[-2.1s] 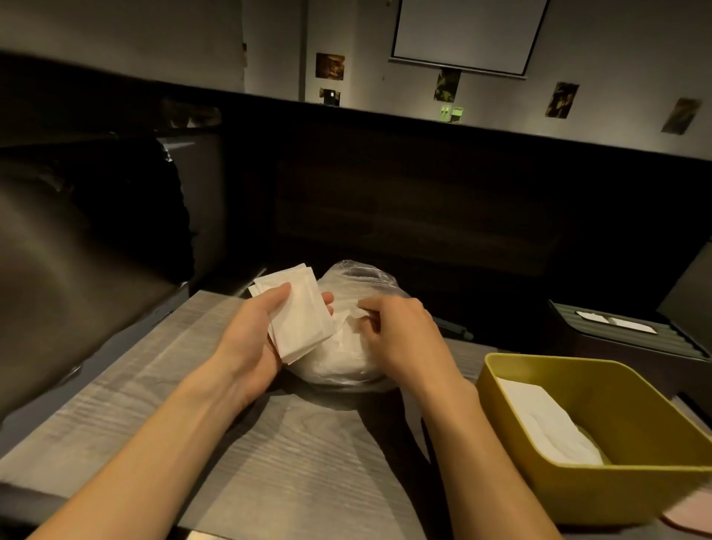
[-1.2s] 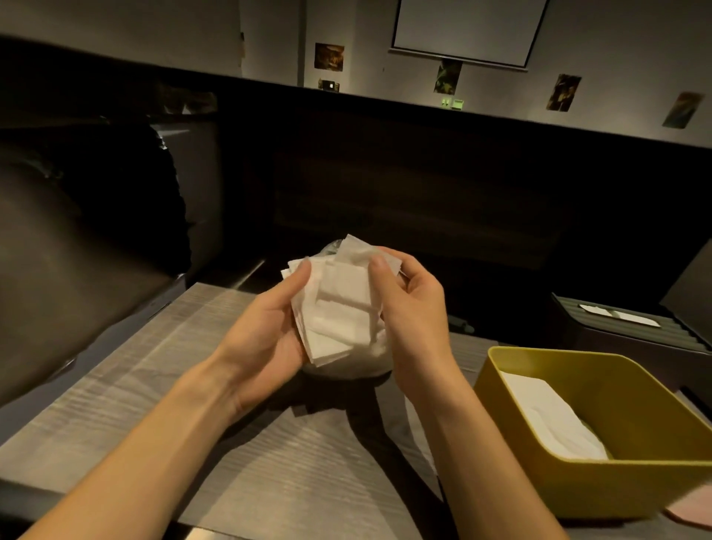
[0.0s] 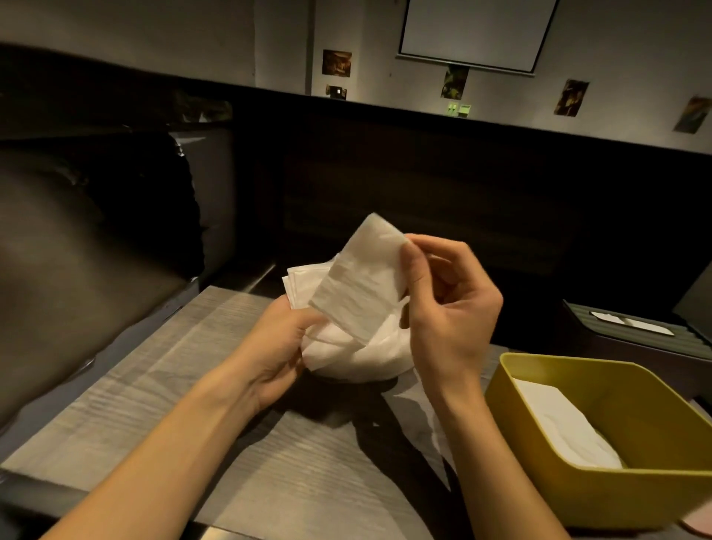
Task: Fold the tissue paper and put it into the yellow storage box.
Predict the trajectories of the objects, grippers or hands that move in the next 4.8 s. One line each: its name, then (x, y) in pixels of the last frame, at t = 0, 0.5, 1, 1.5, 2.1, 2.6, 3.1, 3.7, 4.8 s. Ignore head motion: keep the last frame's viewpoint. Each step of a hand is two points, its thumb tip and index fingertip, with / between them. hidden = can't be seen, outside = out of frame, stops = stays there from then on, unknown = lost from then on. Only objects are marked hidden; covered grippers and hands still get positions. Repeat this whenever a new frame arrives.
stack of white tissues: (339, 295) (338, 303) (335, 315) (286, 296) (293, 301) (332, 297) (339, 312) (363, 361) (370, 393)
left hand: (342, 316)/(349, 287) (349, 312)/(350, 280) (324, 270)/(357, 276) (289, 279)/(320, 279) (291, 282)/(318, 278) (312, 277)/(335, 271) (335, 277)/(355, 276) (361, 358)/(366, 332) (341, 409)/(330, 338)
right hand: (411, 249)/(408, 240) (379, 263)/(395, 244) (350, 274)/(361, 236) (359, 332)/(340, 293) (348, 296)/(333, 295) (376, 268)/(371, 258) (360, 278)/(362, 262) (397, 384)/(409, 346) (404, 406)/(423, 348)

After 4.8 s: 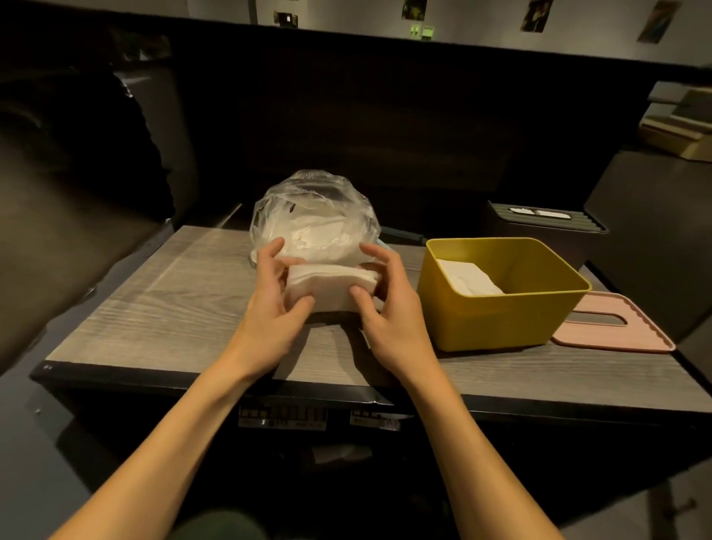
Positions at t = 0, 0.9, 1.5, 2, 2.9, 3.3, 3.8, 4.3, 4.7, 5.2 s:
stack of white tissues: (330, 287) (318, 263) (478, 226) (459, 271) (472, 281) stops
clear plastic bag of tissues: (315, 226) (315, 226) (315, 226) (315, 226) (315, 226) (310, 233) (319, 250) (317, 249) (322, 245) (312, 246)
left hand: (306, 297)/(289, 241) (310, 270)/(287, 220) (455, 201)/(445, 160) (461, 240)/(476, 208) (383, 207)/(396, 203) (282, 239)/(320, 200) (304, 288)/(302, 212) (319, 288)/(298, 210) (330, 251)/(335, 221) (281, 193)/(298, 199)
right hand: (354, 287)/(365, 241) (348, 256)/(343, 234) (514, 219)/(516, 195) (491, 273)/(482, 268) (431, 204)/(418, 203) (343, 227)/(341, 215) (346, 266)/(351, 232) (297, 281)/(324, 233) (332, 247)/(332, 233) (337, 237)/(331, 207)

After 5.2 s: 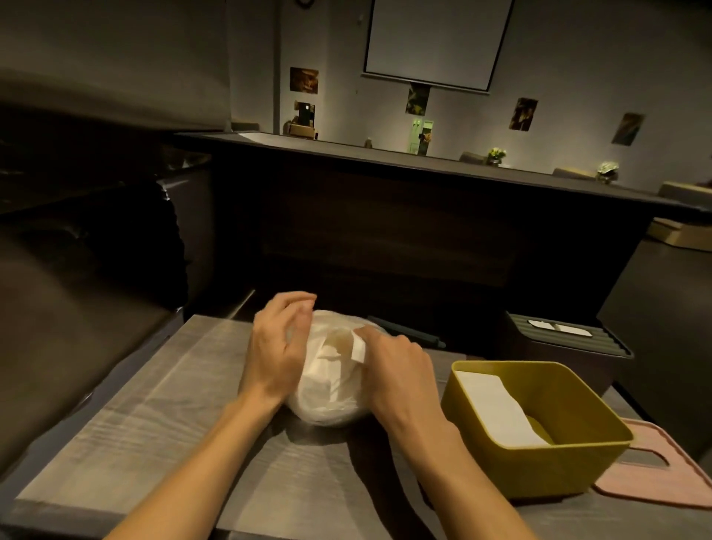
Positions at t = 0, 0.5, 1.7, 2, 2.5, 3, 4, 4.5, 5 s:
stack of white tissues: hidden (332, 305) (334, 332) (318, 336) (277, 307) (318, 343) (272, 314) (276, 303) (261, 303)
clear plastic bag of tissues: (334, 369) (330, 384) (330, 384) (330, 384) (330, 384) (330, 384) (328, 368) (342, 385) (342, 385)
left hand: (304, 305)/(318, 306) (312, 296)/(347, 296) (318, 333)/(329, 314) (309, 306)/(329, 306) (259, 290)/(295, 278) (307, 300)/(335, 301) (271, 305)/(270, 286) (272, 297)/(292, 284) (250, 294)/(277, 281)
right hand: (357, 351)/(352, 318) (340, 310)/(348, 296) (366, 298)/(360, 292) (335, 300)/(342, 276) (351, 320)/(348, 304) (341, 323)/(359, 265) (333, 367)/(309, 355) (361, 316)/(345, 305) (369, 311)/(365, 307)

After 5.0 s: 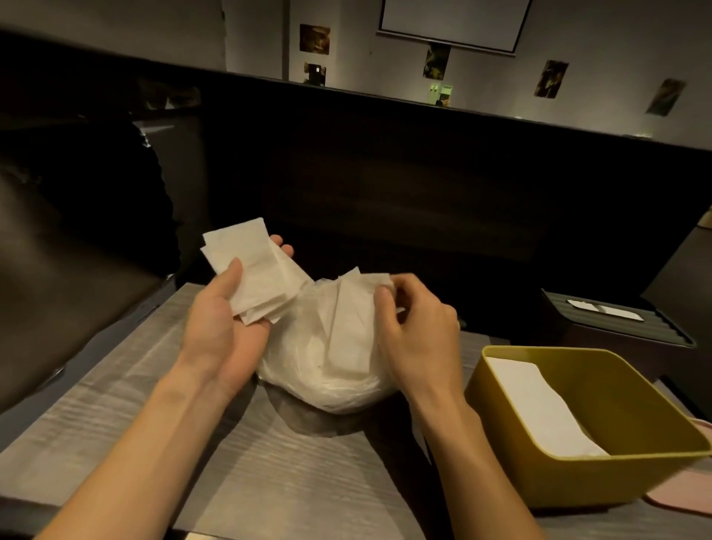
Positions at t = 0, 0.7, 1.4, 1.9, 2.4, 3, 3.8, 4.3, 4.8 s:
stack of white tissues: (255, 271) (352, 295) (325, 281) (348, 343) (368, 440) (372, 447) (369, 441) (494, 349) (539, 358)
left hand: (241, 259)/(274, 245) (325, 282)/(342, 264) (318, 278)/(329, 252) (337, 373)/(289, 280) (361, 475)/(316, 353) (347, 462)/(362, 412) (358, 448)/(365, 416) (488, 349)/(495, 323) (550, 318)/(548, 264)
right hand: (382, 283)/(378, 278) (410, 263)/(399, 255) (330, 301)/(364, 258) (382, 360)/(412, 303) (378, 513)/(408, 385) (403, 463)/(402, 400) (412, 446)/(407, 408) (550, 360)/(545, 327) (611, 380)/(604, 344)

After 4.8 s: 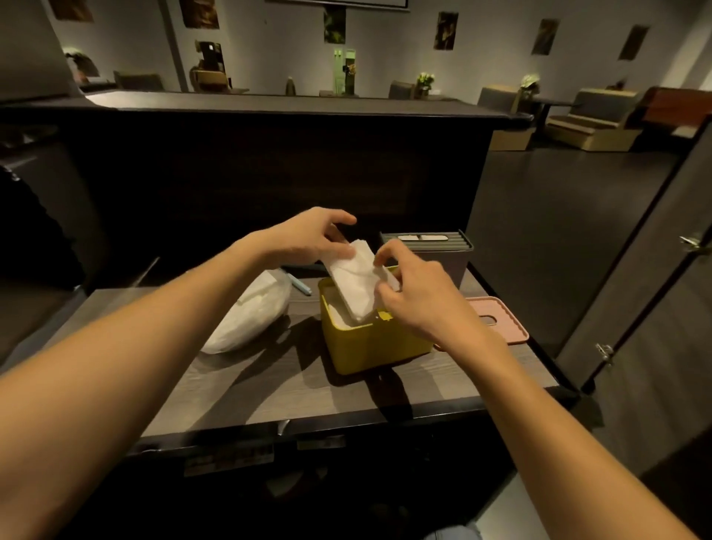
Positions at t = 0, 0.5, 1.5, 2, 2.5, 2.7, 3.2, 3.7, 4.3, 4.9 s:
stack of white tissues: (358, 278) (353, 301) (341, 299) (334, 299) stops
stack of white tissues: hidden hidden hidden hidden hidden (216, 267) (220, 253) (223, 268) (238, 278) (233, 289)
clear plastic bag of tissues: (245, 310) (245, 310) (245, 310) (220, 306) (231, 296) (220, 295) (215, 309) stops
left hand: (354, 250)/(356, 214) (349, 263)/(355, 254) (252, 250)/(257, 241) (178, 304)/(191, 288) (186, 280)/(197, 253) (193, 263)/(199, 241) (163, 239)/(219, 241) (220, 263)/(232, 258) (248, 302)/(244, 286) (207, 256)/(233, 262)
right hand: (376, 278)/(374, 258) (377, 285)/(363, 281) (261, 270)/(250, 255) (220, 302)/(231, 275) (226, 292)/(213, 279) (232, 264)/(221, 255) (235, 243)/(238, 235) (242, 255)/(251, 242) (257, 230)/(267, 211) (242, 254)/(253, 235)

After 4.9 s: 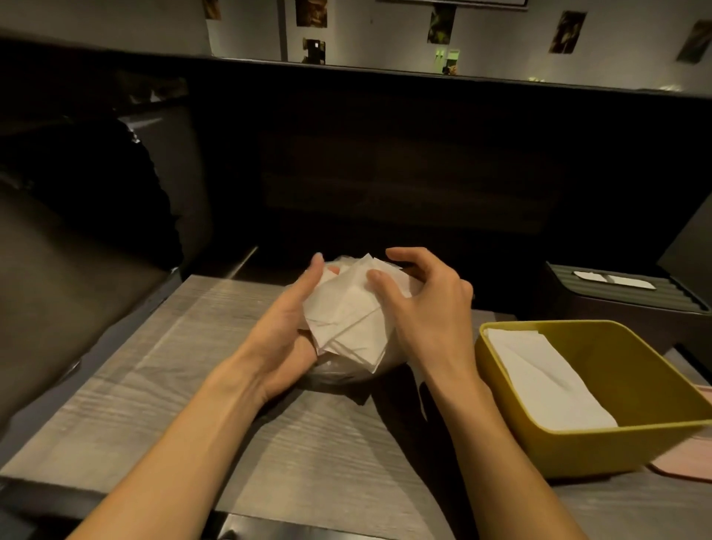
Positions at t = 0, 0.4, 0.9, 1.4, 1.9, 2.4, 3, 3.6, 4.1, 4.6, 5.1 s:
stack of white tissues: (354, 313) (351, 299) (343, 287) (342, 299) (356, 281) (346, 309) (345, 297) (353, 284) (369, 306) (362, 282) (338, 309)
left hand: (331, 266)/(355, 275) (327, 277)/(339, 266) (343, 280)/(343, 267) (319, 288)/(339, 273) (306, 266)/(345, 268) (358, 298)/(338, 267) (372, 323)/(356, 291) (345, 294)/(351, 277) (372, 323)/(368, 294) (340, 283)/(345, 274) (352, 329)/(358, 303)
right hand: (374, 269)/(388, 245) (401, 262)/(412, 228) (377, 254)/(388, 222) (357, 276)/(379, 245) (399, 246)/(418, 212) (362, 271)/(379, 222) (357, 263)/(347, 249) (423, 223)/(428, 211) (389, 235)/(378, 238) (422, 229)/(427, 207) (330, 305)/(323, 284)

